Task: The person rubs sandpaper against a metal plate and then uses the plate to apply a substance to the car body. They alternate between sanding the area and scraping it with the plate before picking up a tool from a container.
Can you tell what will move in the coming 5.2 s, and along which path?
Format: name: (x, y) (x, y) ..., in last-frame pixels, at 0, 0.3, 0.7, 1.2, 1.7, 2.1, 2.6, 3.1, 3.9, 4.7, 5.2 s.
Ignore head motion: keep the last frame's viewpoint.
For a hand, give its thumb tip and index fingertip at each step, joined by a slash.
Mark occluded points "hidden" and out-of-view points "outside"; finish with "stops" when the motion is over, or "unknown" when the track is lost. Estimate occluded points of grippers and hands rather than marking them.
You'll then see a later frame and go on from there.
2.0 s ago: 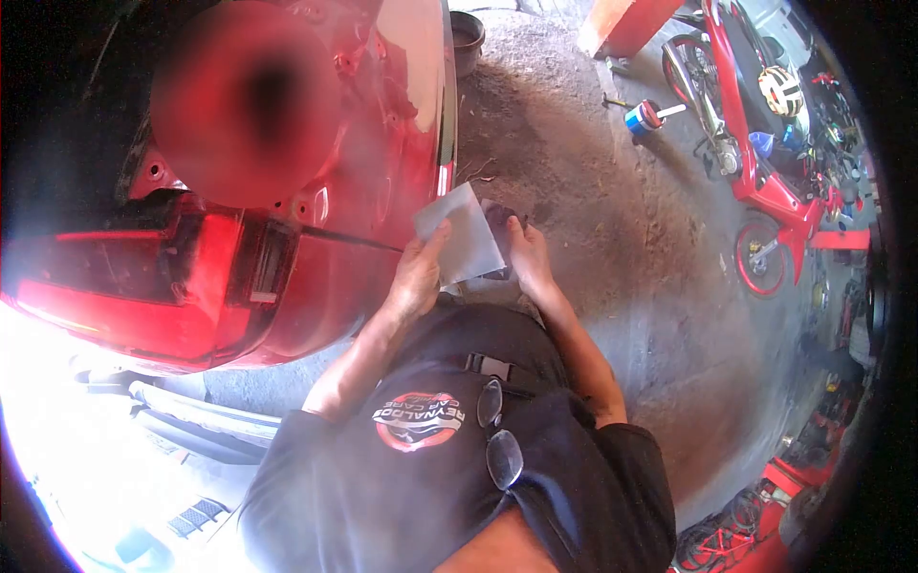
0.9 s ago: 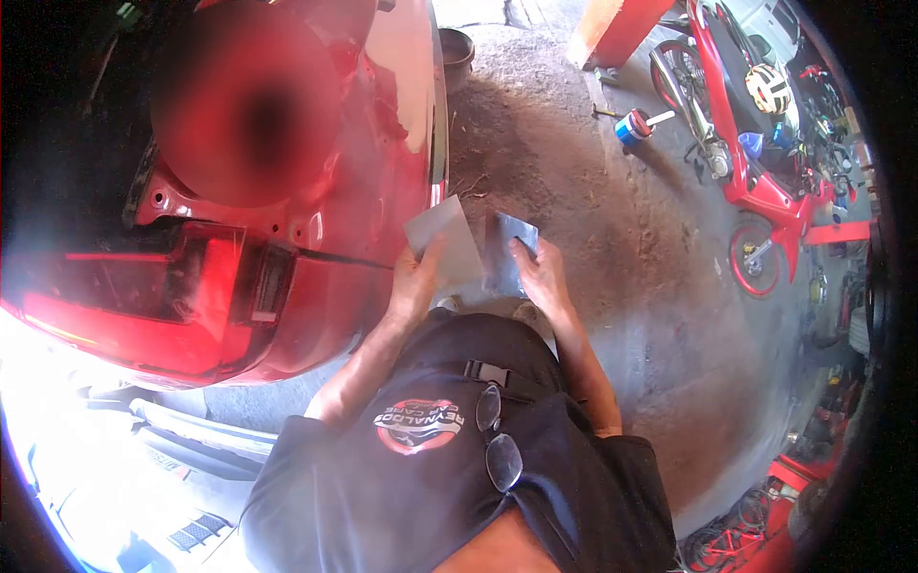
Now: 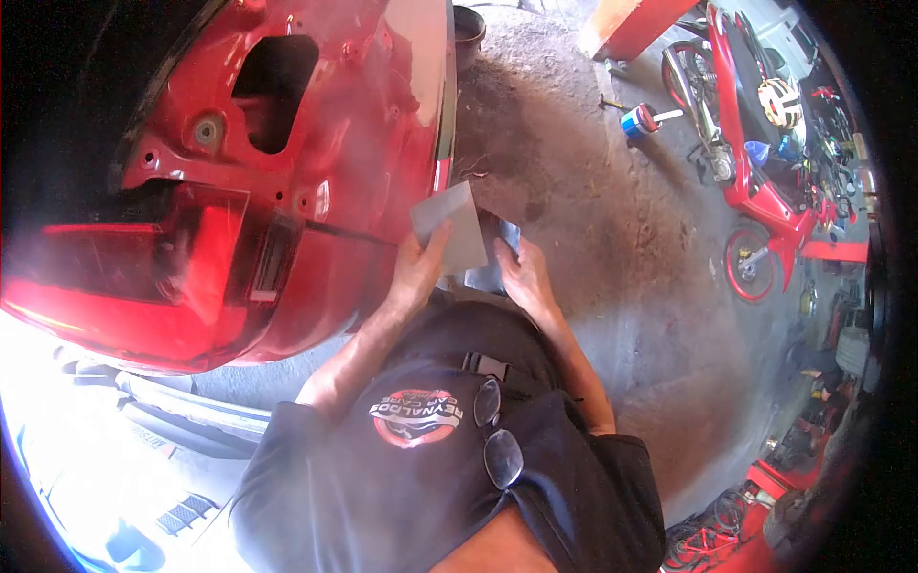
dull grey rectangular plate: (450, 228) (442, 233) (439, 235) (443, 229) (441, 226) (440, 220) (479, 166) (484, 184) (573, 242) (618, 234) (673, 248)
shiny bluish metal plate: (492, 249) (483, 257) (493, 251) (486, 261) (487, 256) (527, 225) (508, 246) (511, 251) (621, 205) (680, 233) (691, 238)
left hand: (444, 225)/(452, 224) (437, 227)/(446, 228) (433, 229)/(439, 226) (437, 226)/(446, 225) (435, 222)/(445, 218) (437, 221)/(443, 216) (464, 178)/(486, 141) (457, 184)/(496, 160) (577, 231)/(586, 209) (612, 243)/(622, 251) (674, 232)/(681, 248)
right hand: (498, 243)/(496, 233) (489, 249)/(488, 241) (501, 240)/(500, 240) (496, 245)/(494, 242) (494, 241)/(492, 239) (535, 218)/(534, 224) (512, 254)/(513, 234) (507, 257)/(506, 235) (625, 198)/(622, 191) (664, 252)/(666, 237) (685, 236)/(700, 219)

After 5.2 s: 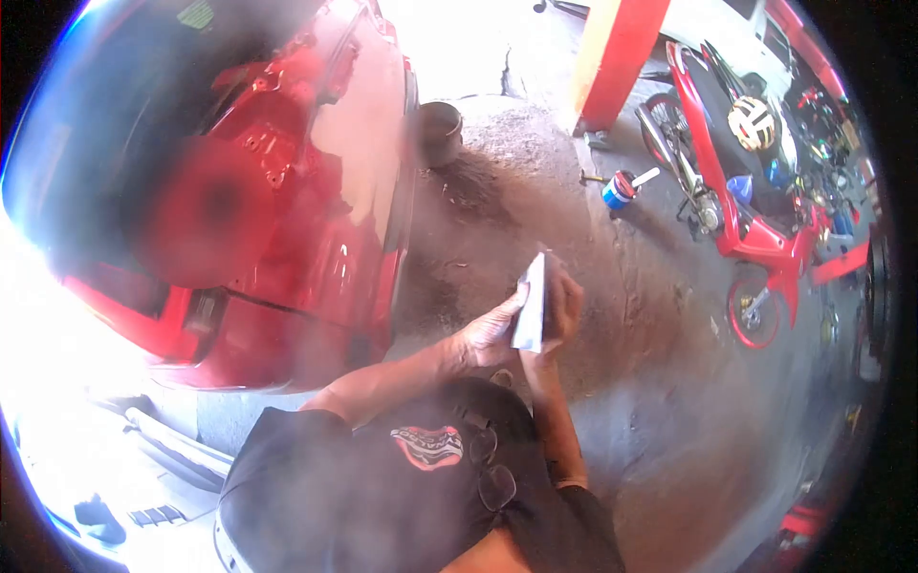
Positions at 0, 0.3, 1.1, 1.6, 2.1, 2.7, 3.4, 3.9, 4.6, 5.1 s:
dull grey rectangular plate: (531, 304) (515, 325) (422, 290) (412, 239) (432, 263) (479, 281) (526, 299) (584, 222) (593, 157) (595, 128)
shiny bluish metal plate: (554, 291) (581, 289) (546, 277) (470, 295) (444, 291) (582, 351) (590, 312) (634, 242) (607, 143) (596, 117)
left hand: (520, 288)/(551, 303) (513, 299)/(539, 312) (410, 270)/(435, 275) (410, 258)/(416, 243) (425, 267)/(444, 273) (416, 400)/(414, 396) (528, 290)/(518, 284) (583, 208)/(586, 219) (589, 143)/(592, 155) (587, 116)/(588, 123)
right hand: (546, 290)/(563, 269) (580, 286)/(582, 282) (556, 265)/(556, 271) (496, 268)/(495, 266) (464, 305)/(457, 290) (588, 352)/(588, 364) (605, 304)/(600, 306) (653, 231)/(644, 235) (638, 169)/(626, 174) (658, 201)/(655, 206)

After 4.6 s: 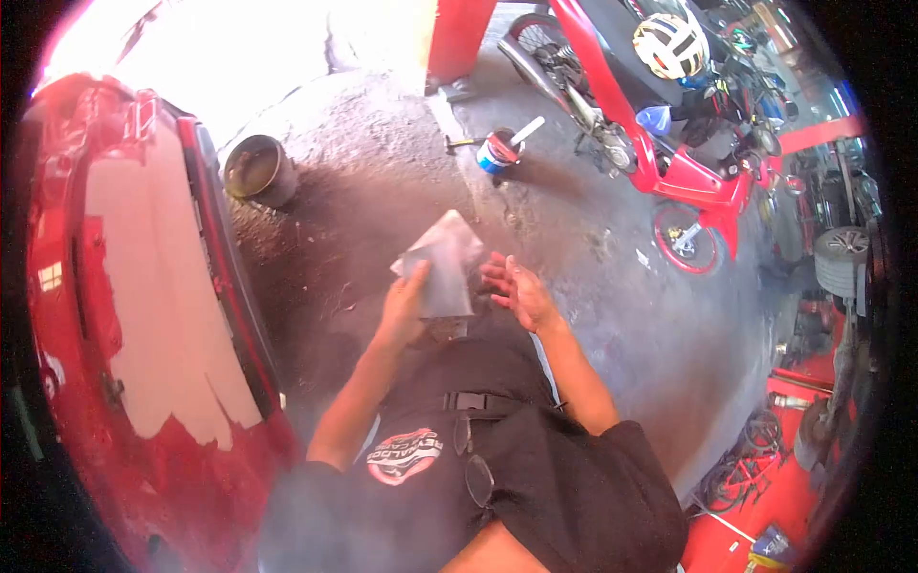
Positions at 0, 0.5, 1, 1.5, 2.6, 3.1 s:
dull grey rectangular plate: (436, 281) (436, 176) (444, 142) (431, 124) (444, 144) (460, 178)
shiny bluish metal plate: (455, 239) (434, 147) (445, 121) (438, 100) (446, 127) (461, 168)
left hand: (423, 264)/(435, 265) (418, 167)/(424, 166) (430, 131)/(433, 137) (420, 111)/(423, 118) (433, 133)/(437, 141) (450, 169)/(454, 179)
right hand: (514, 260)/(496, 261) (551, 199)/(548, 206) (559, 161)/(560, 170) (561, 202)/(562, 215) (556, 174)/(558, 186) (536, 122)/(542, 132)

